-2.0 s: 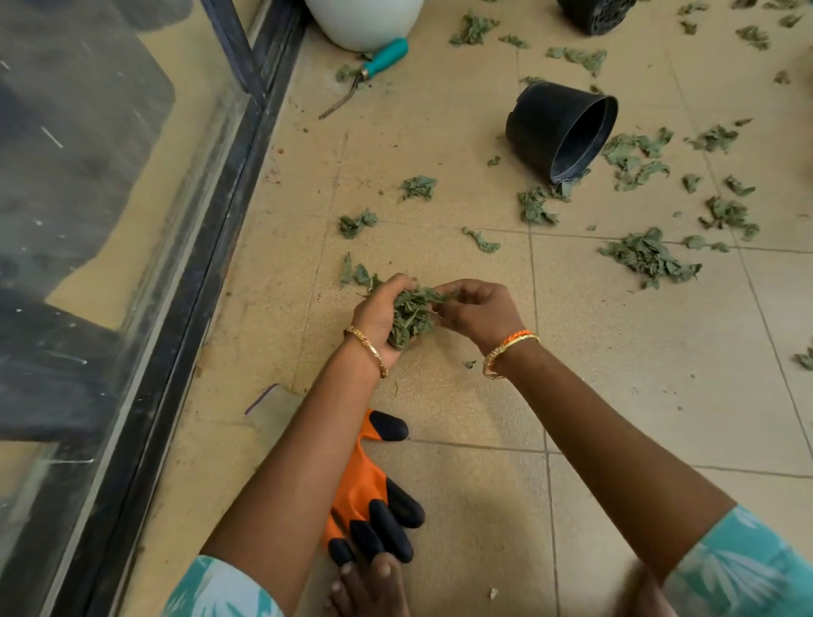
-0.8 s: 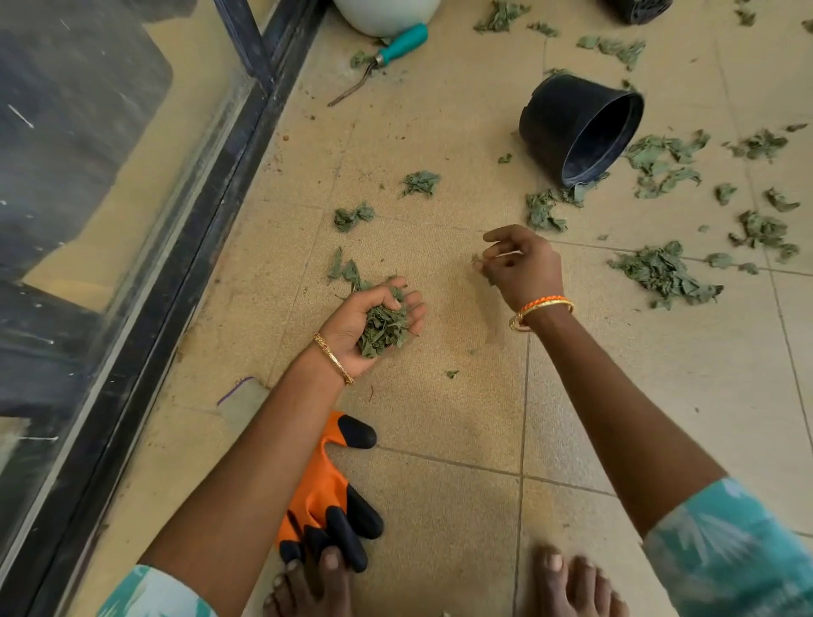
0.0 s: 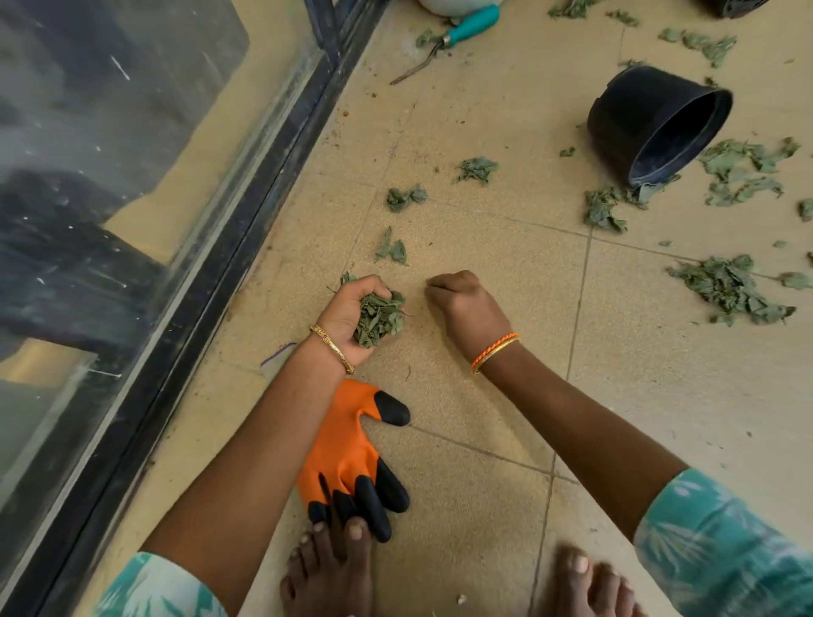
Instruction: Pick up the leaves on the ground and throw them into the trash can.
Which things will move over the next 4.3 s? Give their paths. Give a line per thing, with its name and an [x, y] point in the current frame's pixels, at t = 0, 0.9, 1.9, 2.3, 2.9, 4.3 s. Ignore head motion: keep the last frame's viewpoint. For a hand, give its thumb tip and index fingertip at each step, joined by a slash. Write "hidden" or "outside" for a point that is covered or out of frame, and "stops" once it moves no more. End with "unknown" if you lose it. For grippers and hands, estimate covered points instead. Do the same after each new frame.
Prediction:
bunch of wilted green leaves: [377, 317] [362, 314] [370, 271] [359, 257] [410, 243] [462, 241]
left hand: [392, 295]/[386, 296] [374, 295]/[371, 285] [381, 252]/[382, 248] [371, 238]/[366, 235] [432, 204]/[449, 216] [478, 222]/[489, 220]
right hand: [447, 311]/[434, 300] [418, 273]/[380, 243] [423, 221]/[407, 199] [414, 214]/[401, 206] [438, 214]/[446, 163] [514, 223]/[495, 175]

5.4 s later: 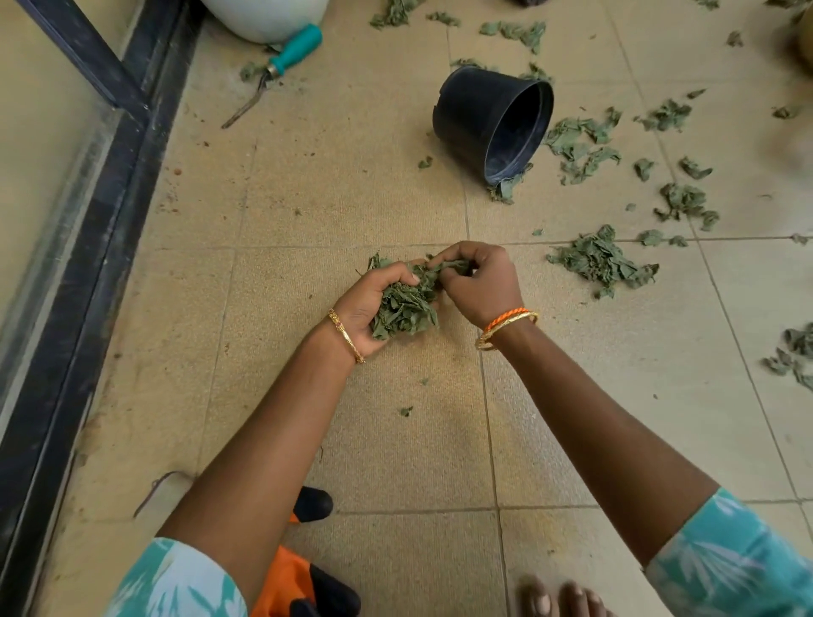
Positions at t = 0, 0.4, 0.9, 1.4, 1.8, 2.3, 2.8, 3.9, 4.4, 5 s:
bunch of wilted green leaves: [405, 305] [392, 285] [348, 214] hidden hidden hidden hidden hidden hidden hidden
left hand: [423, 282]/[441, 275] [390, 254]/[403, 259] unknown
right hand: [449, 270]/[431, 267] [430, 244]/[422, 239] unknown

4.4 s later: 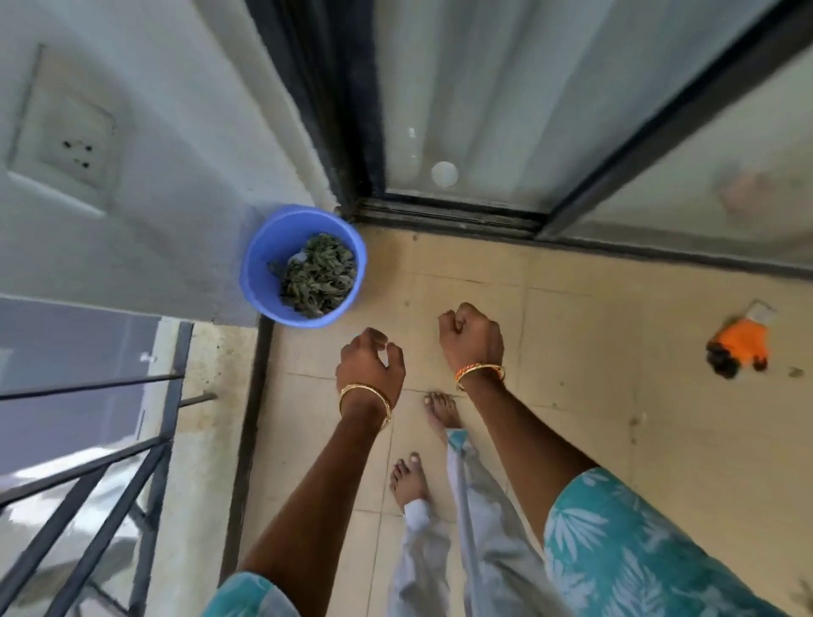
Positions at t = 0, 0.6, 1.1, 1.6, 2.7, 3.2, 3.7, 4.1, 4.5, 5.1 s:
left hand: [390, 348]/[386, 344] [692, 475]/[674, 430] outside outside outside outside outside outside outside outside
right hand: [448, 316]/[453, 333] [723, 516]/[719, 507] outside outside [795, 399]/[793, 393] outside outside outside outside outside

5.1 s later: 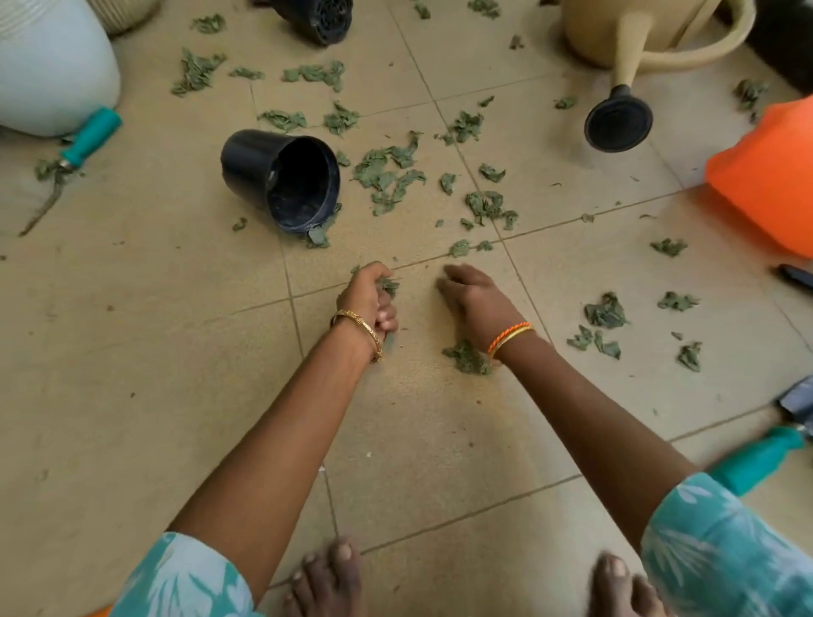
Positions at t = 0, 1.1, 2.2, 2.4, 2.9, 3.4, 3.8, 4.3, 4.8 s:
bunch of wilted green leaves: [385, 299] [382, 324] [345, 342] [317, 340] [349, 336] [333, 330] [357, 325] [383, 307] [399, 297]
left hand: [392, 278]/[376, 290] [396, 292]/[394, 310] [342, 297]/[342, 322] [319, 303]/[307, 322] [352, 300]/[366, 316] [331, 288]/[326, 308] [370, 305]/[352, 300] [388, 271]/[377, 279] [410, 266]/[411, 272]
right hand: [456, 301]/[446, 283] [450, 356]/[463, 299] [365, 311]/[350, 270] [378, 307]/[349, 281] [394, 304]/[379, 293] [389, 277]/[387, 259] [425, 271]/[436, 239] [435, 254]/[459, 215] [465, 254]/[461, 232]

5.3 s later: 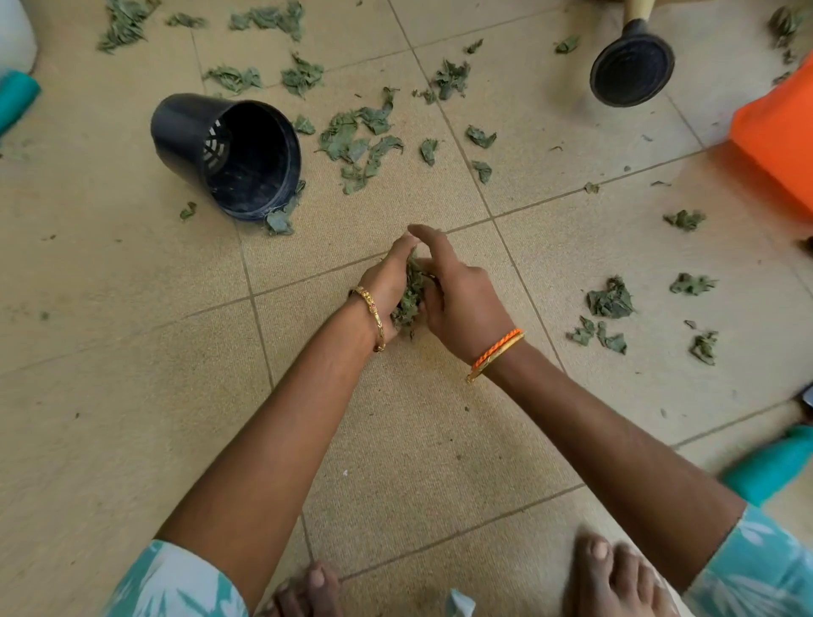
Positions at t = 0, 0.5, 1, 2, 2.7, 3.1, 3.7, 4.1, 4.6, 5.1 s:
bunch of wilted green leaves: [410, 293] [382, 293] [349, 293] [412, 327] [512, 323] [517, 325] [559, 299] [583, 265] [528, 216] [544, 241]
left hand: [412, 236]/[432, 271] [403, 252]/[384, 260] [364, 264]/[353, 265] [438, 280]/[424, 300] [525, 271]/[541, 294] [534, 274]/[533, 298] [594, 233]/[593, 268] [599, 221]/[613, 238] [547, 184]/[543, 186] [576, 194]/[570, 219]
right hand: [424, 284]/[405, 232] [461, 202]/[471, 156] [425, 275]/[416, 273] [551, 293]/[545, 256] [537, 294]/[570, 232] [662, 246]/[659, 220] [663, 226]/[655, 212] [639, 218]/[631, 202] [584, 199]/[589, 180] [606, 199]/[602, 189]

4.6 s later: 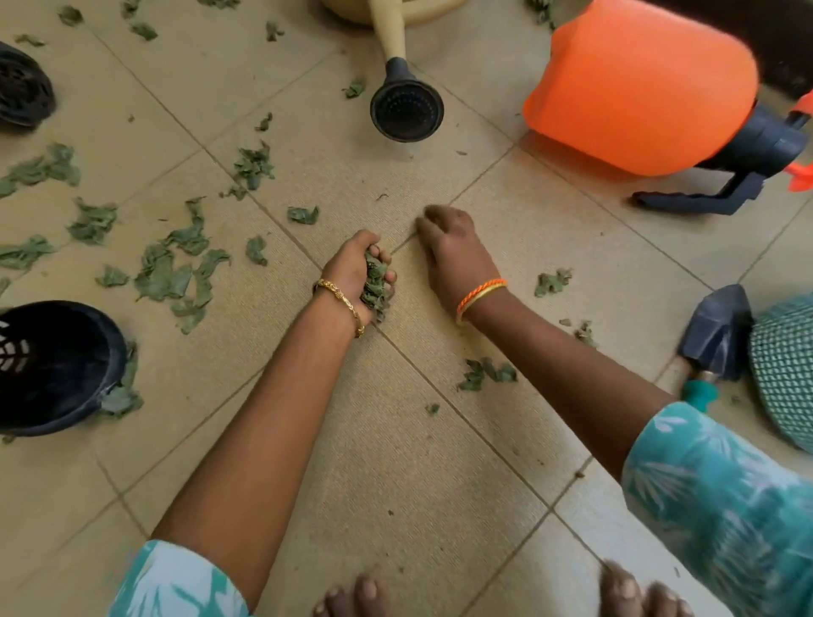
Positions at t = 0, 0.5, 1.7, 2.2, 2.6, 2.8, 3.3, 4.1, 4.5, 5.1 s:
bunch of wilted green leaves: [375, 284] [397, 306] [373, 385] [379, 377] [401, 375] [409, 371] [394, 335] [426, 342] [466, 382] [463, 373]
left hand: [381, 242]/[372, 254] [407, 247]/[408, 279] [385, 328]/[364, 354] [381, 326]/[367, 352] [408, 324]/[402, 347] [410, 320]/[408, 345] [387, 284]/[394, 314] [429, 306]/[434, 326] [489, 333]/[483, 366] [487, 356]/[478, 355]
right hand: [426, 237]/[424, 215] [437, 240]/[429, 233] [428, 423]/[435, 375] [429, 427]/[415, 423] [416, 390]/[415, 381] [427, 365]/[425, 348] [469, 301]/[451, 261] [493, 317]/[479, 314] [491, 359]/[502, 322] [577, 365]/[559, 349]

